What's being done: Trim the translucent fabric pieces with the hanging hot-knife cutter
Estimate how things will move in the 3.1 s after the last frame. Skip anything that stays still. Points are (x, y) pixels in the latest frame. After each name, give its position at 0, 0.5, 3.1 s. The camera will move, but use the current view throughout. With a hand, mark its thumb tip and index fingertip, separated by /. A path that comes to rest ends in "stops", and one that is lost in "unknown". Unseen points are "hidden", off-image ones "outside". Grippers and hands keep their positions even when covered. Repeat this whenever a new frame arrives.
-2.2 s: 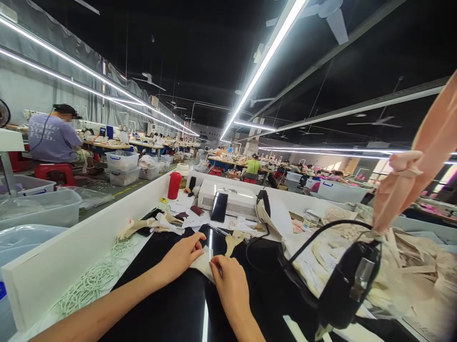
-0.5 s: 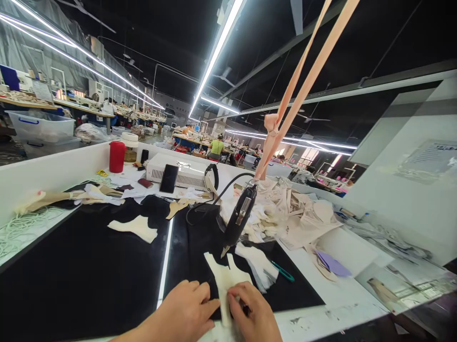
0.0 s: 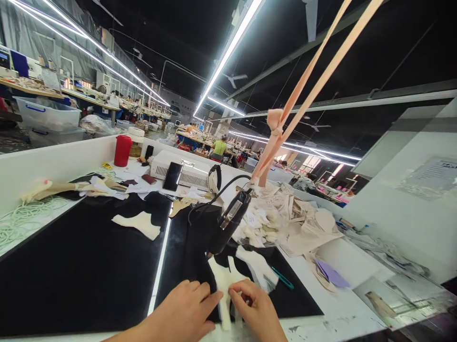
translucent fabric piece: (231, 290) (229, 256) (126, 297)
left hand: (209, 325)/(219, 296) (209, 326)/(212, 310) (146, 269)/(137, 279)
right hand: (231, 291)/(230, 300) (245, 240)/(245, 246) (156, 296)/(151, 304)

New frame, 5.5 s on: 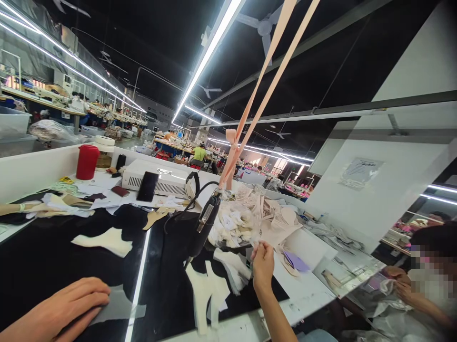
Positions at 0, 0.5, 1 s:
translucent fabric piece: (251, 254) (247, 247) (210, 272)
right hand: (256, 239)/(255, 240) (252, 234)/(249, 234) (215, 248)/(213, 252)

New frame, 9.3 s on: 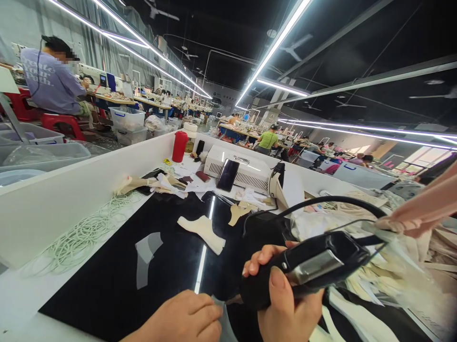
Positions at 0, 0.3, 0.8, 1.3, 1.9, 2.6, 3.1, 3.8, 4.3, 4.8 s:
black hot-knife cutter: (303, 271) (305, 270) (288, 263) (282, 260) (386, 341) outside outside (323, 339) (246, 286) (243, 284)
translucent fabric piece: (226, 322) (225, 323) (224, 321) (225, 322) (228, 333) (229, 334) (229, 335) (210, 324) (194, 325) (189, 327)
left hand: (220, 328)/(215, 331) (220, 328)/(216, 329) (217, 323)/(213, 333) (218, 328)/(218, 331) outside/(228, 337) outside/(231, 337) outside/(230, 339) (171, 327)/(194, 308) (166, 328)/(181, 315) (162, 306)/(179, 312)
right hand: (272, 261)/(287, 248) (276, 261)/(287, 246) (266, 254)/(279, 244) (261, 251)/(273, 240) (343, 320)/(345, 291) (330, 313)/(341, 291) (345, 331)/(349, 303) (279, 303)/(289, 272) (225, 276)/(243, 251) (223, 269)/(240, 251)

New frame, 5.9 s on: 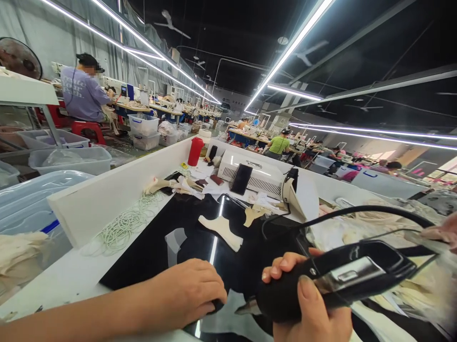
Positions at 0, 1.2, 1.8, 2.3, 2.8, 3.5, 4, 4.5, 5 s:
black hot-knife cutter: (328, 282) (308, 279) (290, 283) (346, 287) (333, 278) (326, 278) (332, 292) (354, 320) (377, 305)
translucent fabric piece: (229, 318) (231, 317) (220, 318) (235, 307) (236, 308) (232, 312) (233, 312) (234, 312) (252, 307)
left hand: (211, 310)/(227, 313) outside/(238, 302) outside/(235, 301) (211, 298)/(209, 302) (227, 305)/(240, 292) outside/(245, 298) outside/(247, 301) outside/(248, 302) (231, 304)/(237, 315)
right hand: (299, 268)/(313, 254) (282, 271)/(290, 254) (266, 274)/(276, 256) (312, 272)/(326, 260) (303, 261)/(318, 253) (299, 264)/(314, 256) (300, 277)/(314, 266) (318, 298)/(325, 283) (335, 281)/(355, 277)

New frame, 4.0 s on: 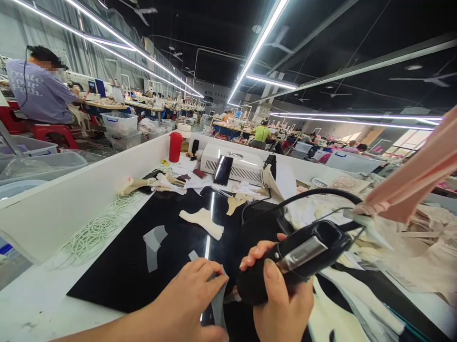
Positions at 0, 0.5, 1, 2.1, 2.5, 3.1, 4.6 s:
black hot-knife cutter: (293, 263) (308, 284) (329, 267) (303, 258) (298, 270) (291, 277) (333, 271)
translucent fabric piece: (217, 298) (218, 298) (234, 290) (228, 289) (227, 288) (224, 289) (235, 300)
left hand: outside/(230, 285) outside/(230, 286) (213, 291)/(219, 300) (215, 312)/(226, 308) (212, 329)/(231, 310) (218, 336)/(227, 311) (224, 318)/(239, 297)
right hand: (266, 255)/(279, 242) (278, 271)/(287, 256) (297, 253)/(315, 246) (278, 248)/(294, 241) (272, 258)/(286, 246) (264, 266)/(276, 251) (306, 255)/(321, 248)

